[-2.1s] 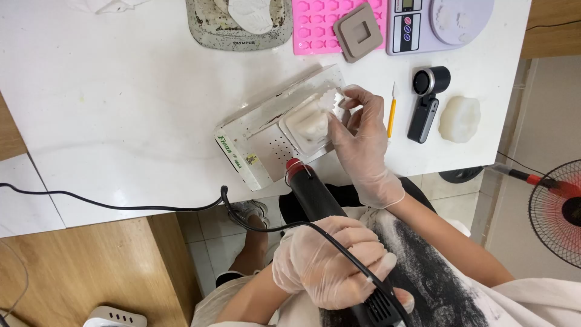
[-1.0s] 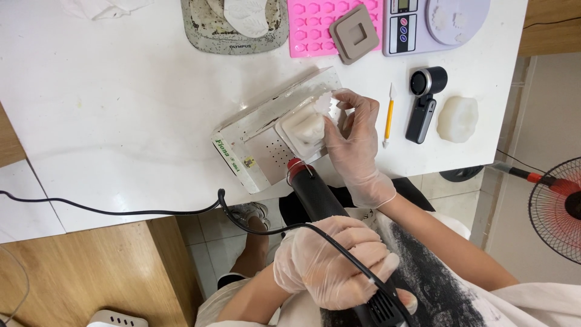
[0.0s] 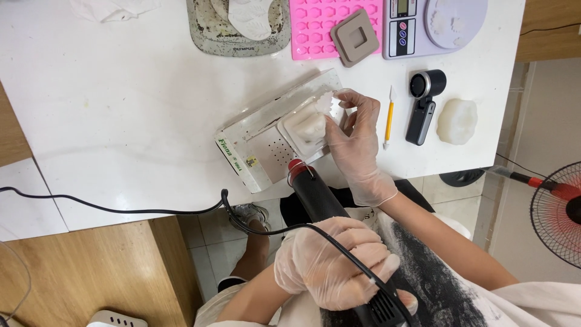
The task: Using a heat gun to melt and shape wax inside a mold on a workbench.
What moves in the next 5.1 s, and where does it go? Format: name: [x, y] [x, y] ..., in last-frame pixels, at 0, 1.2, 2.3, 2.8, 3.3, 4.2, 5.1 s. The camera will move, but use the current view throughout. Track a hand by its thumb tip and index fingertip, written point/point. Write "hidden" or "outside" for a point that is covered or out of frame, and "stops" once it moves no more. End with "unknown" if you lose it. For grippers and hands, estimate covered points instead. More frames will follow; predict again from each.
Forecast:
black heat gun with red nozzle: [340, 235] [341, 246] [335, 282] [175, 175] [181, 155] [186, 148] [186, 160]
left hand: [410, 299]/[395, 255] [414, 309]/[393, 271] [400, 302]/[372, 287] [210, 136]/[188, 142] [219, 122]/[197, 125] [225, 120]/[204, 123] [227, 129]/[204, 130]
right hand: [326, 121]/[341, 96] [326, 118]/[343, 94] [330, 117]/[348, 97] [361, 149]/[370, 144] [309, 175]/[331, 159] [303, 172]/[327, 156] [314, 174]/[335, 162]

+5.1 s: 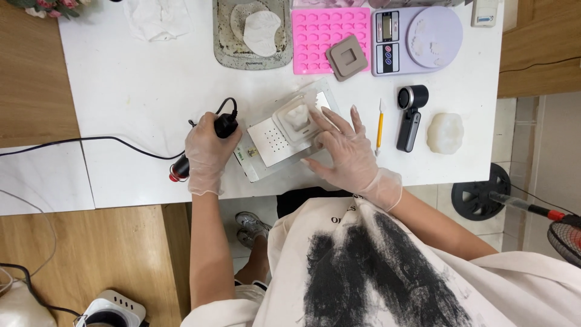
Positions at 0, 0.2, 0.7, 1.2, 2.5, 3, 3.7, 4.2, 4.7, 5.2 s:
black heat gun with red nozzle: [202, 147] [197, 153] [194, 165] [189, 177] [219, 192] [225, 196] [232, 178] [192, 180] [157, 196] [154, 184]
small white wax piece: hidden hidden hidden hidden hidden hidden [434, 27] [424, 74] [324, 131] [309, 127]
left hand: [237, 125]/[218, 124] [233, 131]/[214, 129] [226, 141]/[209, 141] [208, 149]/[197, 152] [226, 161]/[214, 172] [231, 164]/[220, 177] [240, 151]/[226, 162] [201, 149]/[194, 157] [160, 165]/[157, 173] [152, 153]/[149, 161]
right hand: [307, 162]/[323, 151] [328, 131]/[345, 128] [436, 112]/[455, 101] [458, 97]/[463, 92] [438, 55]/[434, 53] [418, 38]/[422, 21] [436, 29]/[435, 7] [431, 73]/[431, 66] [334, 136]/[331, 126] [314, 131]/[323, 122]

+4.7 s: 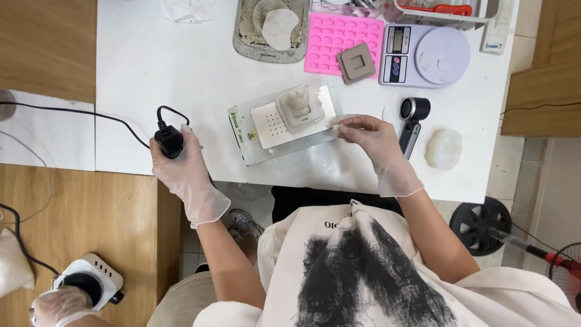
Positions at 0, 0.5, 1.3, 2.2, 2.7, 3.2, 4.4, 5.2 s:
black heat gun with red nozzle: [177, 154] [175, 146] [176, 137] [179, 137] [178, 137] [179, 135] [204, 155] [248, 152]
small white wax piece: [335, 124] [322, 120] [325, 116] [324, 116] [325, 117] [325, 117] [324, 121] [338, 130]
left hand: [185, 127]/[180, 135] [179, 117]/[174, 124] [184, 112]/[180, 119] [186, 111]/[182, 118] [185, 110]/[180, 118] [187, 108]/[181, 115] [159, 135]/[168, 132] [232, 131]/[223, 132]
right hand: [343, 129]/[342, 122] [326, 124]/[334, 117] [325, 123]/[332, 111] [323, 122]/[331, 110] [325, 121]/[333, 111] [326, 121]/[332, 111] [323, 125]/[329, 117] [340, 129]/[340, 123]

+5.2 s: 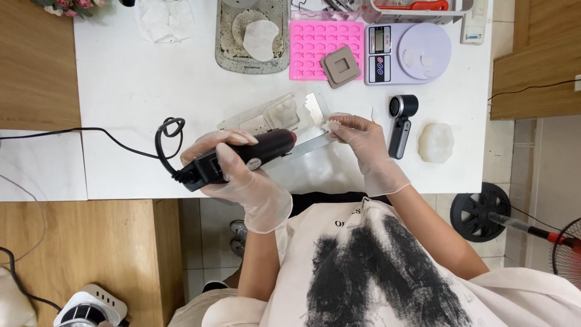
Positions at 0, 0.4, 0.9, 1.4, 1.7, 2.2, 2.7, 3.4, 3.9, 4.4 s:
black heat gun with red nozzle: [241, 159] [272, 158] [299, 150] [306, 156] [307, 154] [306, 152] [307, 153] [308, 153] [307, 156] [295, 162]
small white wax piece: [330, 125] [328, 128] [326, 125] [326, 125] [327, 127] [326, 127] [326, 127] [323, 128] [315, 130] [311, 126]
left hand: [222, 138]/[213, 140] [279, 172]/[262, 149] [329, 173]/[314, 149] [346, 192]/[335, 161] [347, 191]/[339, 160] [346, 187]/[339, 158] [347, 186]/[343, 158] [348, 188]/[344, 159] [342, 198]/[340, 166] [313, 201]/[328, 173]
right hand: [332, 124]/[331, 118] [333, 126]/[330, 120] [330, 122]/[327, 119] [331, 124]/[329, 120] [331, 125]/[331, 120] [331, 124]/[330, 119] [331, 125]/[331, 122] [330, 126]/[330, 122] [321, 130]/[323, 125] [311, 129]/[319, 125]

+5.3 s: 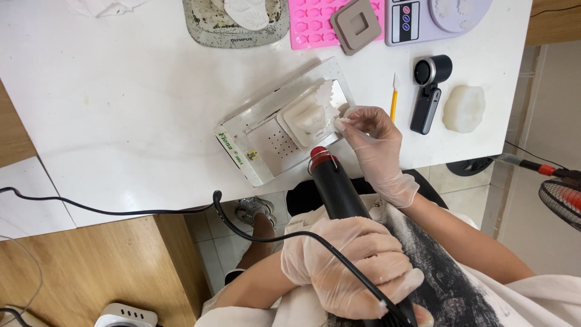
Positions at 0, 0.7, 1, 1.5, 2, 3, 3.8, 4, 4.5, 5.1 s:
black heat gun with red nozzle: [355, 236] [354, 236] [358, 235] [377, 230] [376, 229] [374, 229] [368, 236] [359, 240] [355, 244] [358, 251]
small white wax piece: [340, 123] [338, 122] [354, 118] [350, 123] [348, 123] [343, 125] [335, 123] [336, 123] [336, 119] [337, 118]
left hand: [413, 302]/[421, 277] [431, 317]/[423, 275] [423, 301]/[423, 269] [438, 286]/[442, 269] [443, 303]/[441, 268] [446, 308]/[437, 270] [431, 316]/[432, 286] [402, 294]/[424, 294] [412, 312]/[421, 290] [405, 314]/[425, 297]
right hand: [340, 126]/[349, 118] [337, 127]/[348, 120] [358, 119]/[367, 116] [354, 123]/[363, 121] [352, 124]/[361, 123] [346, 127]/[354, 124] [335, 129]/[347, 119] [335, 128]/[347, 116] stops

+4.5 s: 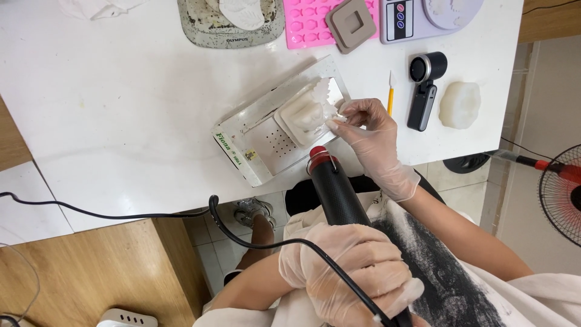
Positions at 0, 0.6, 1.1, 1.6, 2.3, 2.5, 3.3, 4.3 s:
black heat gun with red nozzle: [354, 238] [357, 245] [358, 268] [355, 292] [352, 305] [352, 302] [359, 303] [391, 304]
small white wax piece: [333, 118] [334, 117] [333, 111] [332, 106] stops
left hand: [412, 304]/[421, 281] [406, 307]/[425, 288] outside/[421, 304] outside/[419, 320] outside outside/[411, 324] outside/[417, 321] outside/[455, 324]
right hand: [333, 126]/[346, 113] [332, 123]/[346, 111] [331, 121]/[345, 107] [331, 117]/[344, 102] [333, 115]/[344, 100] [333, 114]/[344, 101] [326, 117]/[342, 95] [324, 119]/[342, 96]

